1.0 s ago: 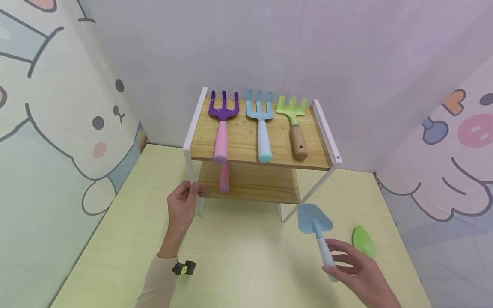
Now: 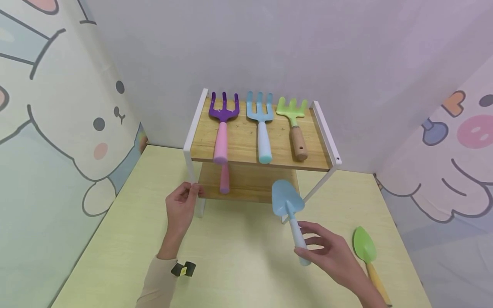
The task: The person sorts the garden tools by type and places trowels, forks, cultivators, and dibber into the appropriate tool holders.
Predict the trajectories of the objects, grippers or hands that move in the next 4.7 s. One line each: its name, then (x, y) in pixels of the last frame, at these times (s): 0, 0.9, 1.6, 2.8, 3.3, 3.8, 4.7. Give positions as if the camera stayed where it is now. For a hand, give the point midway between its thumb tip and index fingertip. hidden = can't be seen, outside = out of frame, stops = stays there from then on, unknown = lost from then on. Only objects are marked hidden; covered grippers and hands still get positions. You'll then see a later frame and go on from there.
light blue trowel: (293, 220) (277, 199) (270, 186) (256, 177) (253, 174) stops
right hand: (298, 242) (279, 218) (271, 201) (254, 184) (251, 179) (252, 178) (267, 190)

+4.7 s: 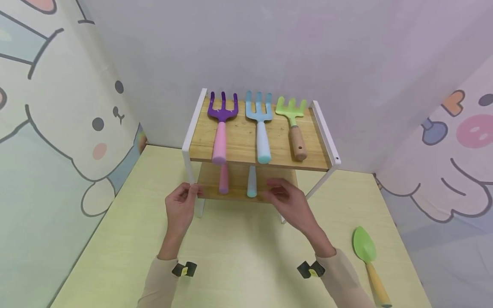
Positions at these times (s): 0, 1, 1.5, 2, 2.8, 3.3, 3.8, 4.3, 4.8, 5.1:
right hand: (266, 190) (282, 210) (293, 219) (308, 225) (330, 237) (344, 246) (359, 256) (374, 269) (377, 276) (377, 278)

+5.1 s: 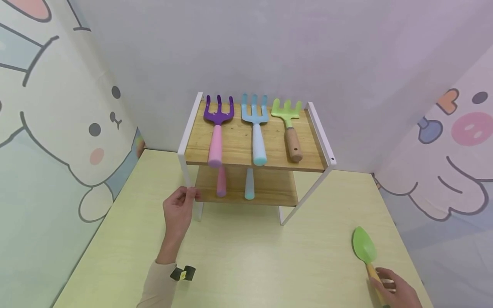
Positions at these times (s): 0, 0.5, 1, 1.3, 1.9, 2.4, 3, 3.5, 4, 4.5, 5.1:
green trowel with yellow handle: (370, 265) (369, 266) (369, 261) (366, 257) (360, 249) (359, 245) (349, 244) (330, 245) (313, 242) (297, 232) (286, 219)
right hand: (377, 279) (376, 280) (374, 275) (373, 272) (367, 266) (362, 260) (355, 261) (344, 261) (329, 260) (310, 251) (295, 239)

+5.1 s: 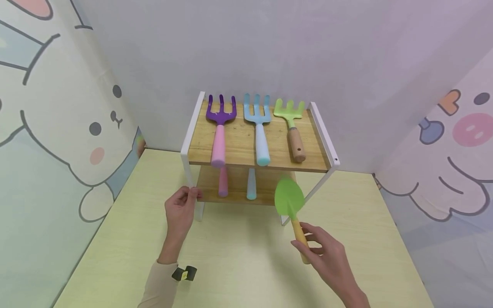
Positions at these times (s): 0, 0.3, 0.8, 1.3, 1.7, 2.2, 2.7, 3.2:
green trowel with yellow handle: (295, 220) (291, 212) (288, 203) (285, 194) (283, 188) (281, 182) (280, 180) (279, 178)
right hand: (297, 239) (292, 231) (286, 220) (283, 207) (280, 200) (278, 191) (278, 191) (282, 190)

